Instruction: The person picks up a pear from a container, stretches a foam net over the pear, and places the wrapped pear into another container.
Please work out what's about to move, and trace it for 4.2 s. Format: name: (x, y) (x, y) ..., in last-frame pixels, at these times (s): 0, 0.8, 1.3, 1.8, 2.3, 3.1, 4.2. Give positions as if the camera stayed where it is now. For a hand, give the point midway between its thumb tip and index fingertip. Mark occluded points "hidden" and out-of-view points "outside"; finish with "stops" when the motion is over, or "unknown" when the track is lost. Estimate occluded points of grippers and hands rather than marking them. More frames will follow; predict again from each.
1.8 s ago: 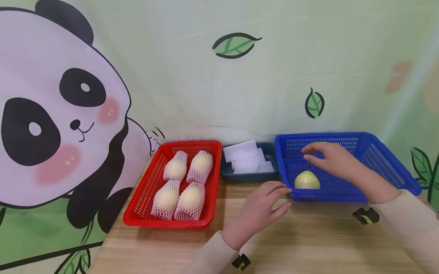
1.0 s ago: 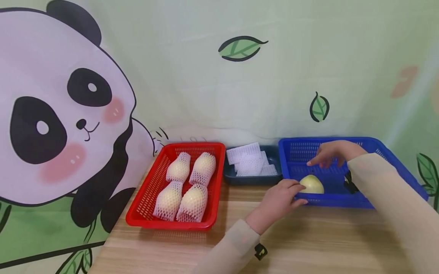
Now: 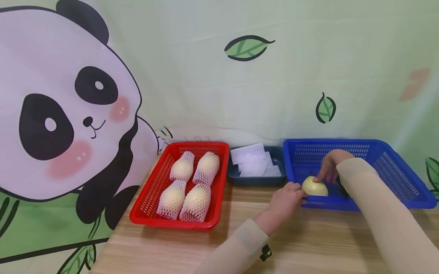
yellow pear: (315, 187) (312, 189) (312, 188) (313, 184) (319, 174) (314, 159) (266, 184)
left hand: (297, 193) (297, 193) (297, 192) (296, 193) (297, 193) (298, 194) (234, 193)
right hand: (309, 177) (298, 184) (301, 185) (303, 181) (304, 172) (304, 154) (259, 178)

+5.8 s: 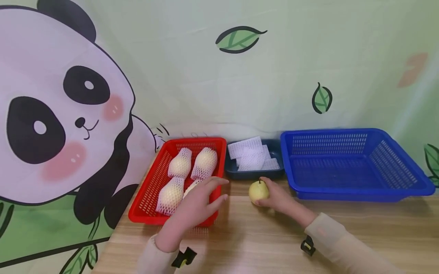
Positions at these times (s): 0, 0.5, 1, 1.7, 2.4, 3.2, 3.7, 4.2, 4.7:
white foam net sleeve: (251, 158) (251, 158) (251, 158) (251, 158) (251, 158) (252, 157) (247, 146) (259, 157) (259, 167)
left hand: (226, 186) (233, 153) (247, 140) (246, 145) (241, 158) (243, 156) (242, 141) (250, 151) (251, 160)
right hand: (253, 186) (260, 190) (269, 203) (271, 216) (275, 215) (277, 216) (273, 204) (266, 174) (259, 172)

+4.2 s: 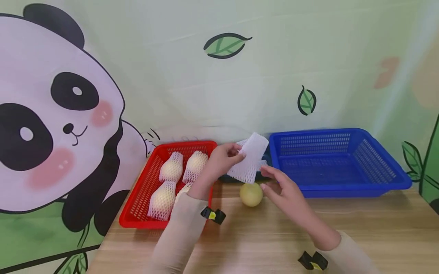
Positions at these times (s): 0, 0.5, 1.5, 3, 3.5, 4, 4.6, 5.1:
white foam net sleeve: (248, 158) (248, 167) (252, 163) (255, 176) (253, 192) (252, 198) (251, 182) (251, 188)
left hand: (239, 152) (240, 160) (245, 166) (243, 174) (236, 201) (233, 199) (235, 184) (235, 191)
right hand: (255, 174) (248, 172) (252, 167) (262, 172) (257, 183) (264, 200) (256, 190) (258, 195)

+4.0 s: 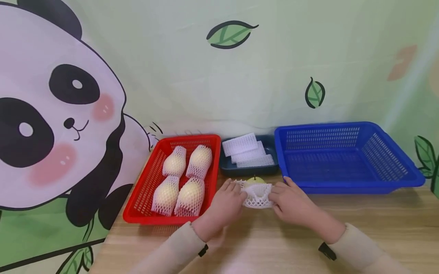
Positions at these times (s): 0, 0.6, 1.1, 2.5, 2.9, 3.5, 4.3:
yellow pear: (255, 187) (255, 187) (255, 187) (256, 187) (257, 187) (261, 186) (256, 167)
white foam net sleeve: (257, 195) (256, 179) (256, 184) (256, 191) (257, 190) (260, 190) (255, 170)
left hand: (237, 195) (239, 180) (239, 187) (242, 200) (246, 179) (254, 182) (247, 163)
right hand: (269, 197) (261, 186) (263, 191) (263, 192) (265, 191) (271, 203) (273, 202)

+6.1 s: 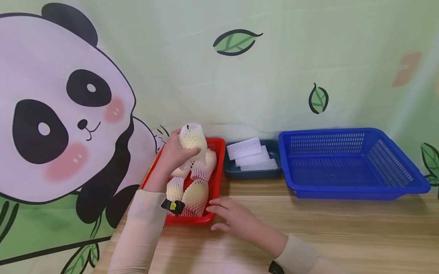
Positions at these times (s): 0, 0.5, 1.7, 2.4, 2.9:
yellow pear: (193, 142) (183, 146) (184, 167) (189, 171) (191, 171)
white foam net sleeve: (193, 145) (183, 149) (184, 169) (189, 173) (191, 172)
left hand: (191, 139) (182, 143) (186, 159) (191, 165) (192, 166)

